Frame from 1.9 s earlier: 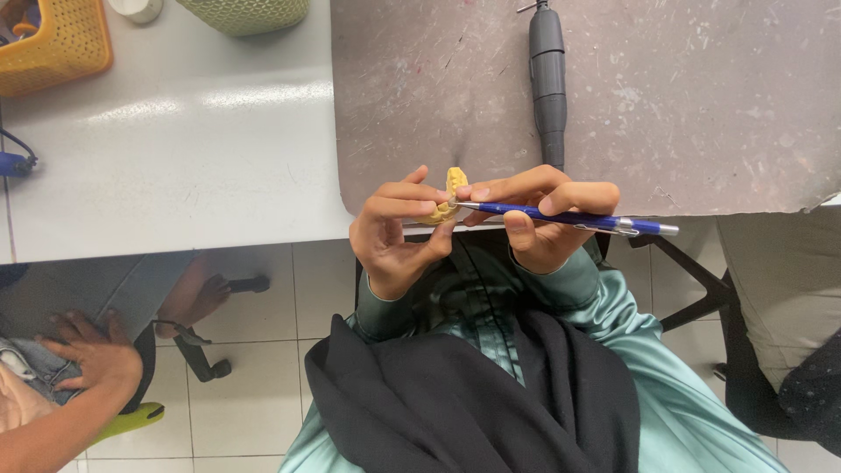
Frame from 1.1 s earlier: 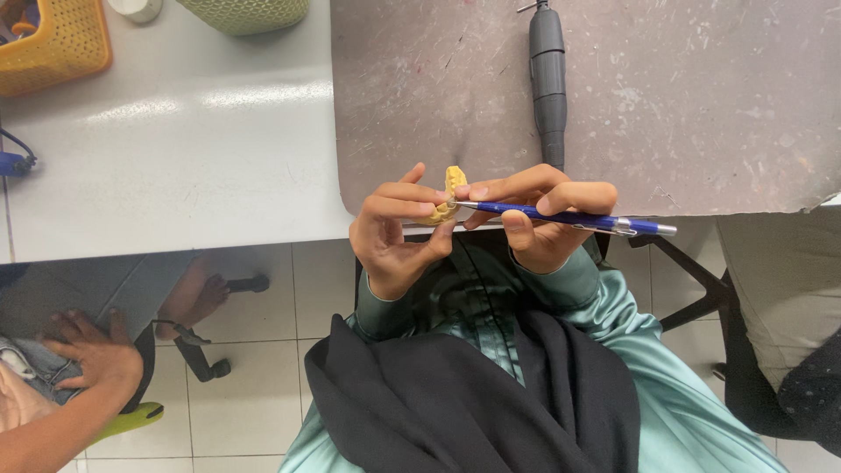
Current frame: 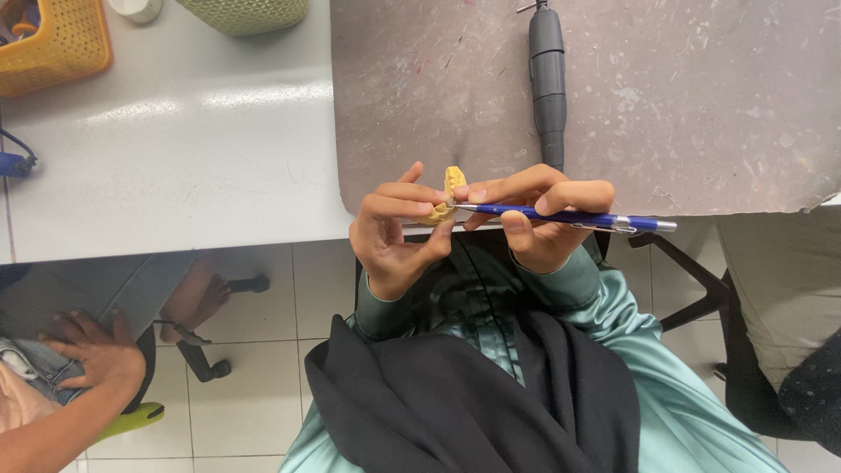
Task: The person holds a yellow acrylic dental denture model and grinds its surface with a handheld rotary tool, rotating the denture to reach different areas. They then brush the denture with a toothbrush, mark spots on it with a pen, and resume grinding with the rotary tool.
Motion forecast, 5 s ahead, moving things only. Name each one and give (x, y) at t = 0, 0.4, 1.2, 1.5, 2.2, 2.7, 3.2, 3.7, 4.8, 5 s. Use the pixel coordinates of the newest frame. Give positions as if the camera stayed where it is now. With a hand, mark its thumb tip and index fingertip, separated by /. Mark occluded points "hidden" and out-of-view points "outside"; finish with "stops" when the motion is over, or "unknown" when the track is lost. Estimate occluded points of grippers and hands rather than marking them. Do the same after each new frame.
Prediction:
blue mechanical pen: (565, 217) (565, 217) (530, 251) (526, 252) (520, 250) (520, 249) (522, 248) (522, 246) (636, 244) (708, 150)
right hand: (510, 213)/(551, 192) (508, 212)/(551, 193) (480, 231)/(526, 229) (473, 233)/(514, 234) (470, 232)/(508, 232) (470, 228)/(509, 231) (471, 227)/(510, 228) (473, 223)/(511, 228) (610, 230)/(625, 187) (619, 151)/(656, 106)

